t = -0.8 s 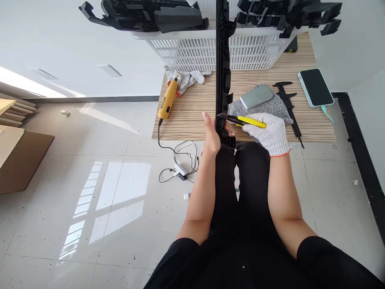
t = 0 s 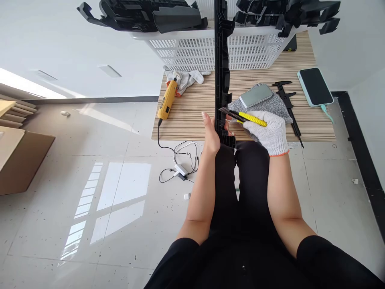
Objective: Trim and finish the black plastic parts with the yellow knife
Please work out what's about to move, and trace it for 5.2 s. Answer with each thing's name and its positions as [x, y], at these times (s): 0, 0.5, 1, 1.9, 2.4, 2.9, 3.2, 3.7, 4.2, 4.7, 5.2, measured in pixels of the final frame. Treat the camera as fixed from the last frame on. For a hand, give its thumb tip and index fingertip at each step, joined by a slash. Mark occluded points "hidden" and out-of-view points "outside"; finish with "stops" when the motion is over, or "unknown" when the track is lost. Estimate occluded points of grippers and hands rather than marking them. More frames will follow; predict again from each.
long black plastic part: [222, 75] [222, 75] [222, 75] [222, 76] [223, 72] [222, 75] [225, 76] [226, 81] [225, 83] [225, 75] [228, 72]
yellow utility knife: [245, 117] [244, 120] [246, 116] [244, 119] [244, 119] [244, 119] [258, 108] [256, 109] [254, 108] [256, 103] [259, 73]
left hand: [203, 107]/[228, 120] [205, 107]/[228, 119] [204, 107]/[228, 119] [204, 106]/[227, 120] [201, 109]/[225, 126] [207, 106]/[228, 122] [230, 112]/[236, 115] [229, 111]/[235, 115] [228, 111]/[234, 110] [227, 102]/[236, 110] [222, 83]/[239, 102]
right hand: [243, 124]/[244, 115] [243, 124]/[243, 116] [243, 124]/[244, 115] [242, 125]/[242, 117] [242, 125]/[242, 117] [242, 124]/[243, 117] [256, 111]/[255, 110] [254, 111]/[255, 111] [253, 113]/[254, 110] [253, 117]/[255, 102] [257, 89]/[259, 71]

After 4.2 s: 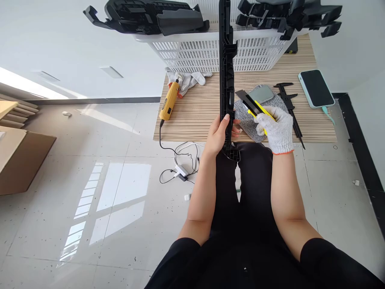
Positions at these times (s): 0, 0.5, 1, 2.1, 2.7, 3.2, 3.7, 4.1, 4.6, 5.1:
long black plastic part: [227, 85] [227, 77] [230, 74] [227, 72] [227, 75] [227, 75] [226, 71] [225, 68] [214, 74] [210, 71]
yellow utility knife: [255, 109] [257, 104] [261, 75] [255, 106] [251, 109] [251, 107] [254, 107] [253, 103] [251, 106] [245, 114]
left hand: [229, 112]/[235, 111] [229, 104]/[237, 111] [223, 85]/[240, 104] [207, 91]/[221, 104] [206, 93]/[225, 108] [206, 93]/[225, 107] unknown
right hand: [254, 114]/[255, 112] [255, 119]/[256, 104] [259, 90]/[261, 73] [250, 116]/[255, 101] [249, 117]/[251, 104] [250, 116]/[252, 103] [251, 116]/[254, 104] [250, 115]/[253, 103] [250, 114]/[252, 104] [244, 120]/[245, 109]

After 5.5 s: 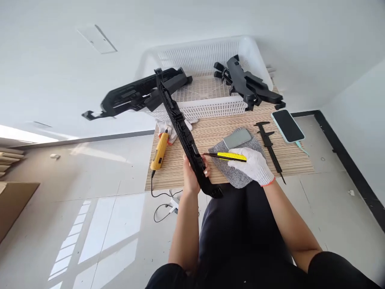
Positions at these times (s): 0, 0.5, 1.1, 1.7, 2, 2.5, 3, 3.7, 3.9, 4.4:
long black plastic part: [183, 135] [196, 142] [201, 144] [203, 146] [200, 143] [200, 147] [203, 146] [203, 147] stops
yellow utility knife: [227, 156] [233, 147] [243, 141] [239, 148] [235, 150] [235, 156] [234, 155] [232, 157] stops
left hand: [184, 149]/[203, 159] [202, 150]/[208, 149] [202, 148]/[216, 150] [208, 155]/[214, 151] [199, 151]/[211, 152] [190, 153]/[210, 160] [183, 159]/[212, 158] [185, 159]/[212, 154] [186, 159]/[211, 155] [189, 158]/[209, 159]
right hand: [229, 162]/[228, 152] [233, 154]/[234, 145] [241, 149]/[244, 145] [239, 156]/[241, 146] [236, 158]/[237, 147] [234, 165]/[234, 153] [232, 167]/[233, 152] stops

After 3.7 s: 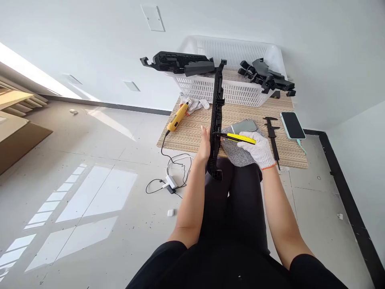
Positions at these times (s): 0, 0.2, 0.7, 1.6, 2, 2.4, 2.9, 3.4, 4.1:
long black plastic part: [217, 119] [215, 119] [214, 119] [216, 118] [217, 118] [213, 127] [214, 128] [210, 133] [218, 135]
left hand: [200, 122]/[222, 129] [201, 123]/[221, 130] [203, 122]/[218, 132] [221, 135]/[219, 132] [221, 133]/[219, 132] [216, 126]/[219, 131] [215, 125]/[221, 132] [209, 121]/[219, 132] [215, 126]/[222, 131]
right hand: [236, 145]/[238, 136] [237, 145]/[239, 135] [236, 146]/[238, 137] [238, 142]/[239, 134] [239, 140]/[241, 132] [243, 139]/[245, 131] stops

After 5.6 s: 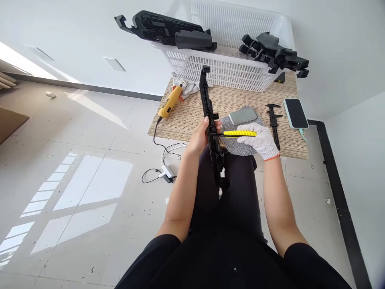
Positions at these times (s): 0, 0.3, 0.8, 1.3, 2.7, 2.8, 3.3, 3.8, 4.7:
long black plastic part: [211, 128] [208, 129] [206, 129] [218, 130] [209, 129] [208, 130] [211, 128] [207, 126] [220, 131]
left hand: [208, 113]/[216, 115] [204, 114]/[214, 114] [203, 113]/[212, 111] [217, 111]/[223, 113] [211, 129]/[213, 114] [210, 130]/[213, 114] [217, 129]/[219, 113] [215, 129]/[216, 110] [229, 133]/[230, 121]

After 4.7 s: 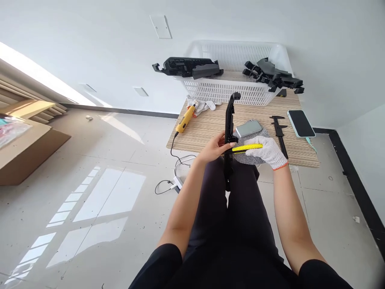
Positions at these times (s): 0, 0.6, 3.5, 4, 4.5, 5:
long black plastic part: [229, 142] [254, 146] [254, 146] [254, 146] [254, 146] [250, 148]
yellow utility knife: [244, 148] [249, 147] [272, 134] stops
left hand: [236, 144]/[237, 133] [236, 165]/[233, 148] unknown
right hand: [244, 154]/[244, 144] [249, 152]/[250, 142] [283, 127]/[273, 131] [282, 132]/[273, 133] [282, 131]/[272, 133] [284, 131]/[273, 137]

